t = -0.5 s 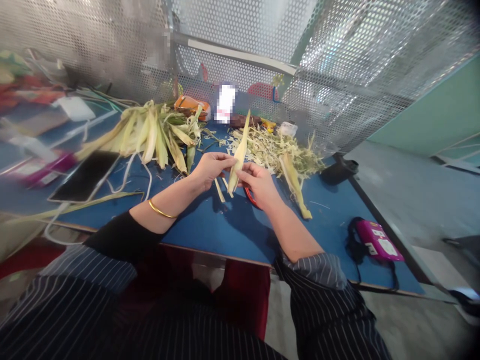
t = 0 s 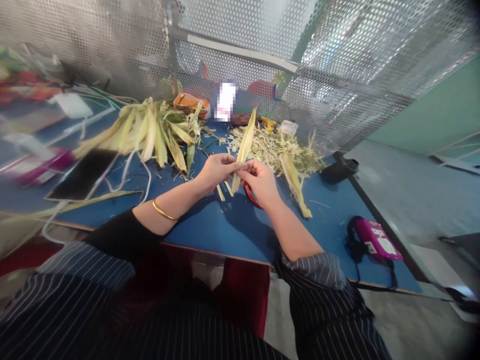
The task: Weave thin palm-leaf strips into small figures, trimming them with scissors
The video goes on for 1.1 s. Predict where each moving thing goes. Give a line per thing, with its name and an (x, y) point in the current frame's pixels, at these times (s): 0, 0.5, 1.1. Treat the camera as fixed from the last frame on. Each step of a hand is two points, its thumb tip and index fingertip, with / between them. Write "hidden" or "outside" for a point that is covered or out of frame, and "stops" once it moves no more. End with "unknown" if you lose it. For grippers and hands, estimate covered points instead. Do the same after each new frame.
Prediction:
left hand: (246, 165)/(239, 168) (234, 161)/(229, 161) (233, 162)/(229, 163)

